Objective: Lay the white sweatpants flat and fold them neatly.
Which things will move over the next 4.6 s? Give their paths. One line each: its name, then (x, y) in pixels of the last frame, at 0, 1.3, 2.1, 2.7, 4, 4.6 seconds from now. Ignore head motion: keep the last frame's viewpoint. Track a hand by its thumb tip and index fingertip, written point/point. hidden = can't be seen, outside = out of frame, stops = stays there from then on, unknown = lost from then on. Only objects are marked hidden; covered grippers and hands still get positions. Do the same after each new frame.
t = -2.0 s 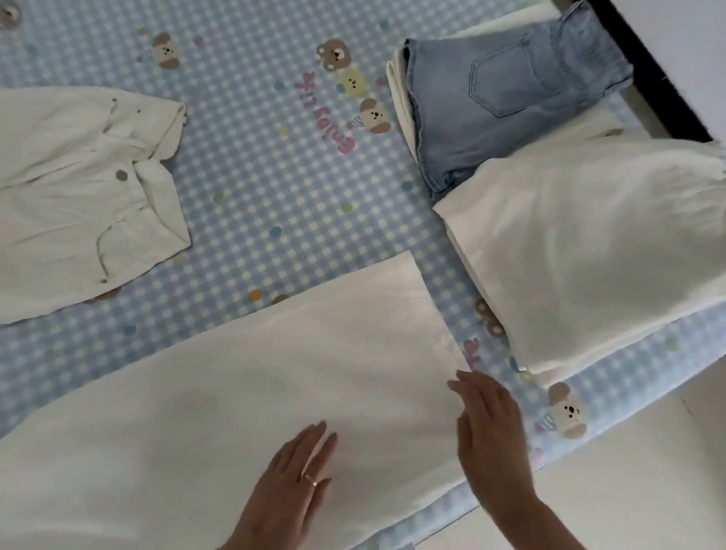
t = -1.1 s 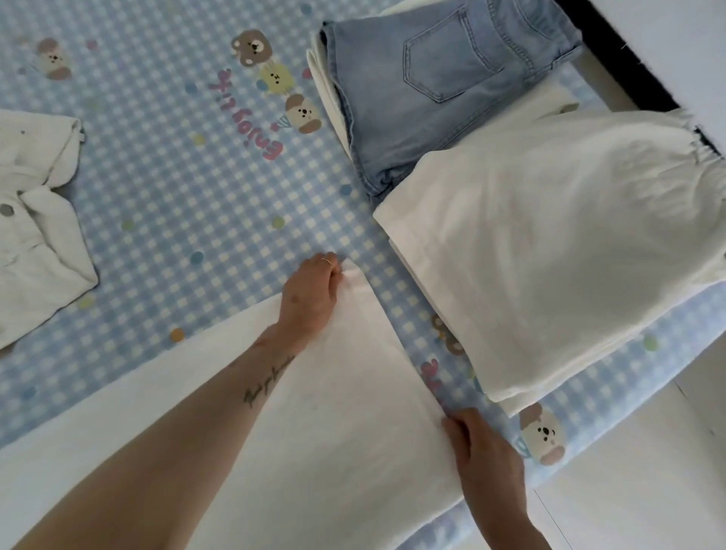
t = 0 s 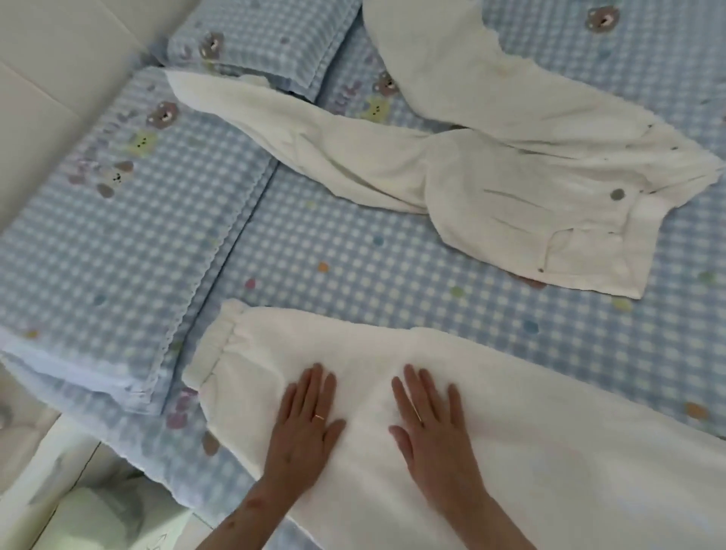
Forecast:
white sweatpants: (522, 454) (539, 471) (635, 548) (661, 546) outside outside
left hand: (341, 410)/(328, 377) (322, 471)/(332, 415) (366, 505)/(397, 475) (444, 361)/(415, 343) outside outside
right hand: (396, 420)/(401, 383) (446, 410)/(442, 407) (575, 472)/(560, 456) (603, 493)/(587, 496) outside outside

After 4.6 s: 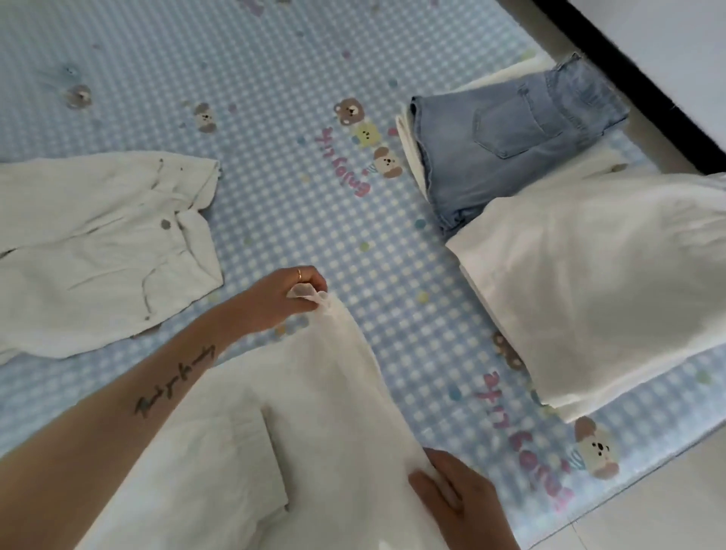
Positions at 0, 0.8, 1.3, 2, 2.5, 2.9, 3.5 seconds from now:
white sweatpants: (295, 454) (167, 506) (183, 501) (176, 469) (342, 267) (525, 117) (520, 129)
left hand: (319, 307)/(325, 299) (42, 465)/(41, 445) outside (117, 529)/(97, 531) (226, 277)/(213, 269) (430, 100)/(419, 99) (497, 162)/(471, 156)
right hand: (410, 487)/(407, 466) outside/(84, 548) (165, 425)/(181, 397) (218, 396)/(237, 386) (434, 193)/(441, 191) (608, 48)/(608, 48) (539, 114)/(547, 86)

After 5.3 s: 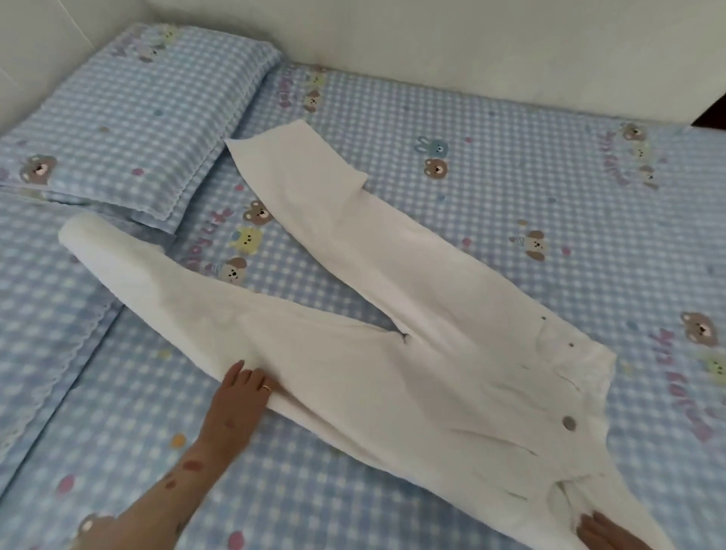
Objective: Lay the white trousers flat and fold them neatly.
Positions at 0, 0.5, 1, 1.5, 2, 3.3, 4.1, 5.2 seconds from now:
white buttoned trousers: hidden hidden hidden (390, 383) (122, 541) outside (473, 440) (387, 360)

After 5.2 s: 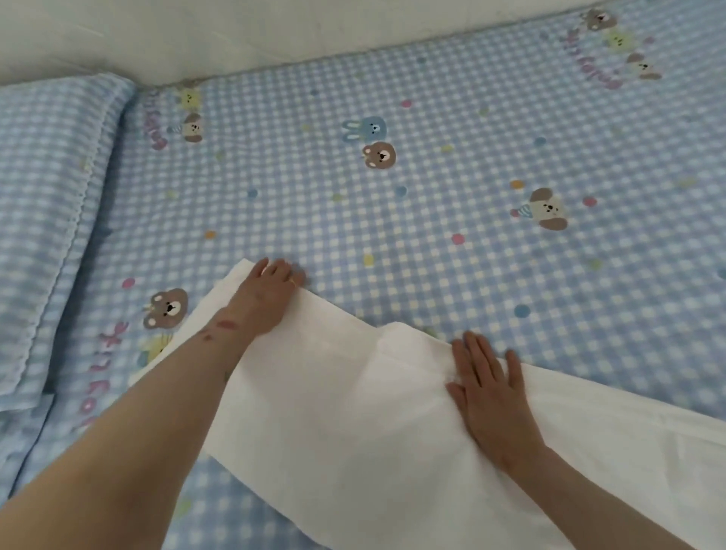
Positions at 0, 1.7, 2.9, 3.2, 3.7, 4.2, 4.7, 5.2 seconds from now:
white buttoned trousers: (420, 454) hidden outside outside outside outside outside outside

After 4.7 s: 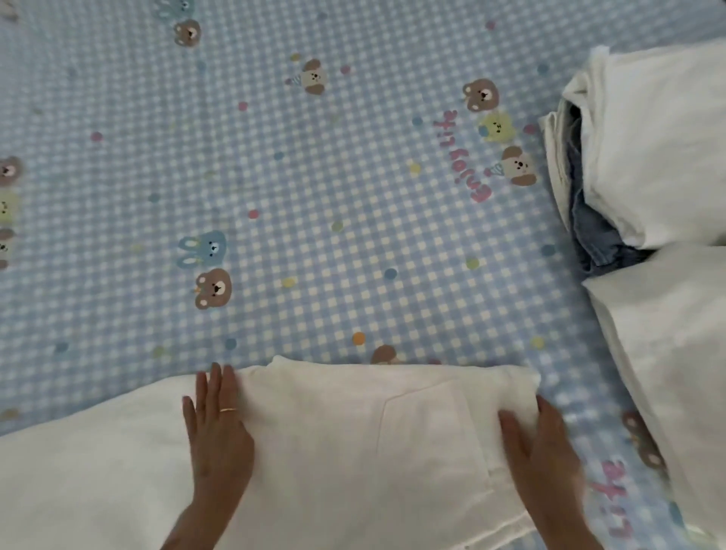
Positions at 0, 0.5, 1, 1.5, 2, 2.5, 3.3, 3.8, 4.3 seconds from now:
white buttoned trousers: (267, 459) (297, 452) (287, 455) (287, 455) (287, 455) (207, 444) (277, 440) stops
left hand: (226, 424)/(223, 373) (269, 354)/(267, 341) (365, 481)/(352, 434) outside/(210, 520) outside outside outside (127, 481)/(129, 444) (333, 423)/(324, 379)
right hand: (505, 418)/(533, 397) (569, 411)/(600, 395) (497, 407)/(506, 368) outside/(294, 486) outside/(210, 538) outside outside (195, 424)/(210, 384) (424, 389)/(432, 353)

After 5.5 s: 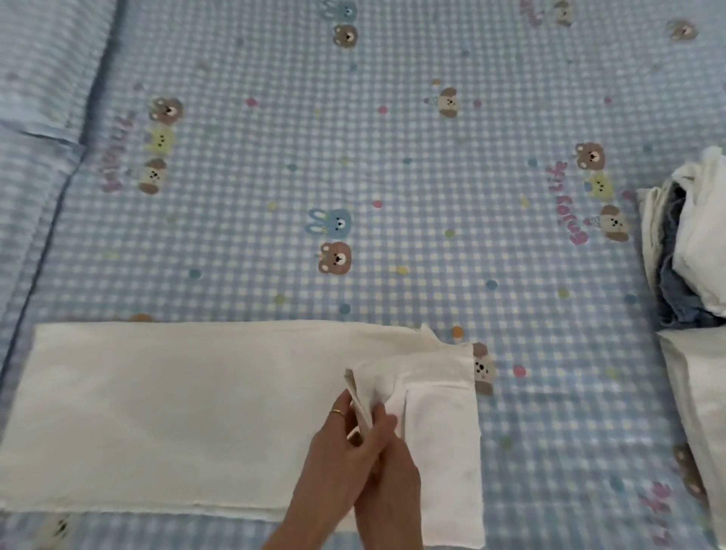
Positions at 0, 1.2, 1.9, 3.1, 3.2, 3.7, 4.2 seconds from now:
white buttoned trousers: (284, 420) (249, 401) (132, 419) (356, 427) (358, 426) (361, 428) (502, 371)
left hand: (394, 417)/(382, 395) (246, 423)/(243, 390) outside/(1, 462) (442, 491)/(425, 472) (375, 426)/(360, 402) (276, 425)/(239, 388) (395, 353)/(368, 320)
right hand: (351, 437)/(366, 398) (327, 384)/(349, 363) (51, 357)/(36, 360) (478, 384)/(468, 355) (419, 411)/(417, 377) (427, 441)/(461, 401) (612, 370)/(642, 327)

